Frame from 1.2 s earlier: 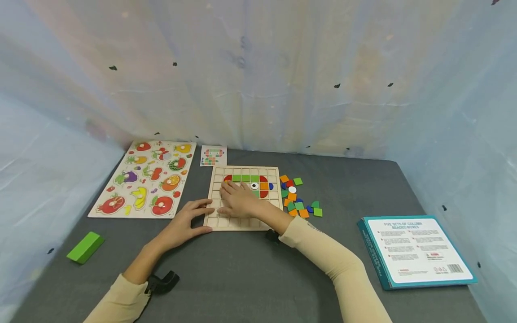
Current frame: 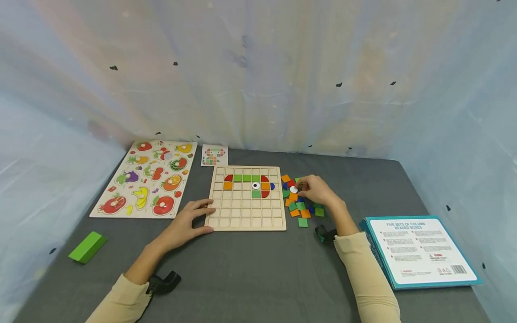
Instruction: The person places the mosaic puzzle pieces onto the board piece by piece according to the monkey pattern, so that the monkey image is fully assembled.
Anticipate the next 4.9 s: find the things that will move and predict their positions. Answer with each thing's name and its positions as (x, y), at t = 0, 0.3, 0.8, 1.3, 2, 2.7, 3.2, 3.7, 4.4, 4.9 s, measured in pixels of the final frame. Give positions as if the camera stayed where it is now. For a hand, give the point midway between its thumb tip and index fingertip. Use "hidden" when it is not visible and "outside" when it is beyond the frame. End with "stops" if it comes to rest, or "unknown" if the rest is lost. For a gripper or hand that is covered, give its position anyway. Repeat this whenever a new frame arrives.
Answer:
blue half-circle tile: (285, 186) (285, 186) (285, 186) (284, 186) (262, 177) (220, 184) hidden hidden (221, 186) (221, 186)
right hand: (294, 193) (289, 191) (280, 185) (282, 188) (256, 177) (216, 183) (213, 191) (214, 197) (286, 200) (302, 216)

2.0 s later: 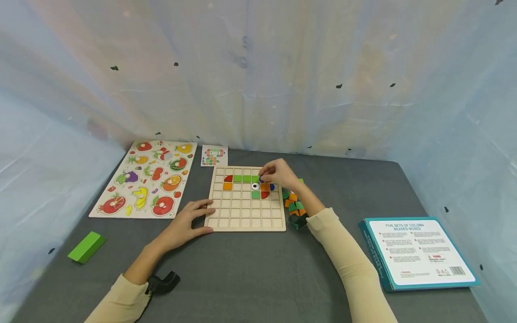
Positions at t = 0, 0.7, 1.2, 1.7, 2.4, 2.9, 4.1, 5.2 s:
blue half-circle tile: (262, 178) (220, 185) hidden hidden (220, 186) stops
right hand: (256, 178) (216, 183) (213, 191) (213, 197) (285, 201) (302, 217) (291, 228) (289, 194)

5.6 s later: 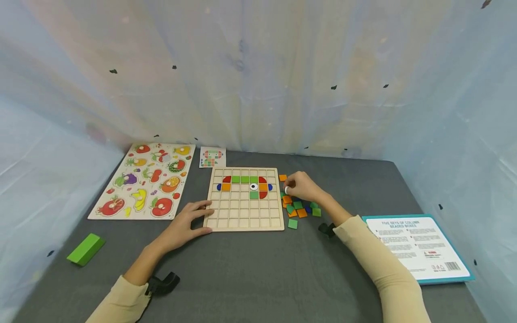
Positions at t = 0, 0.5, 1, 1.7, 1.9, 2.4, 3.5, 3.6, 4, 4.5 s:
round white eye tile: (288, 189) (254, 184) (236, 185) stops
right hand: (281, 190) (248, 183) (231, 186) unknown

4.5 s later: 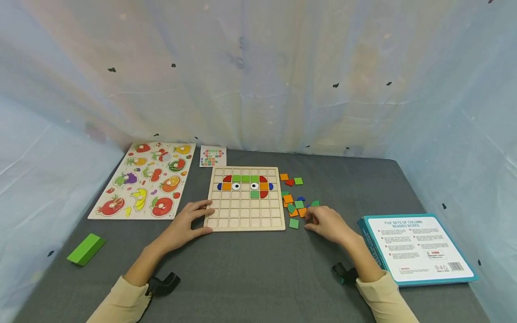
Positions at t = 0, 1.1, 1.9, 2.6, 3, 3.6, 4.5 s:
dark green square tile: (294, 223) (294, 223) (294, 223) (284, 225) (239, 196) stops
right hand: (301, 226) (292, 227) (307, 218) (278, 225) (237, 196) (231, 194) unknown

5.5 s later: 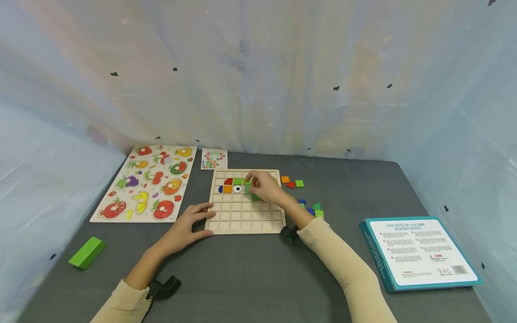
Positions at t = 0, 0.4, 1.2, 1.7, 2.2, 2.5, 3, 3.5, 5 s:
dark green square tile: (248, 188) (296, 192) stops
light green square tile: (300, 183) (284, 185) (248, 191) (236, 196) stops
red quarter-circle tile: (291, 185) (291, 185) (291, 185) (291, 185) (291, 185) (278, 175) (234, 195) (226, 198) (228, 197)
right hand: (244, 189) (291, 188) (244, 188) (234, 197) (286, 185) (273, 178) (228, 193) (219, 196) (289, 214)

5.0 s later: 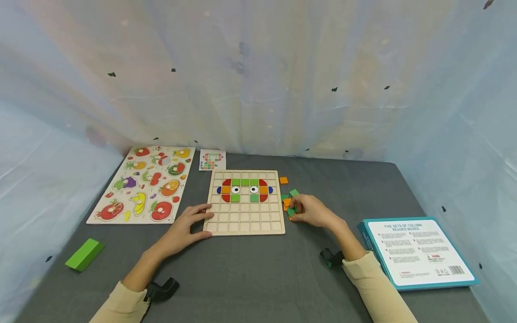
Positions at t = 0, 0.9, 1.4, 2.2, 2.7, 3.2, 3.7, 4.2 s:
orange square tile: (288, 203) (287, 205) (265, 197) (235, 207) stops
orange square tile: (293, 216) (293, 216) (293, 216) (293, 216) (293, 216) (285, 213) (278, 210) (244, 207)
right hand: (288, 215) (282, 209) (258, 198) (230, 207) (234, 224) (273, 216) (273, 212) (238, 206)

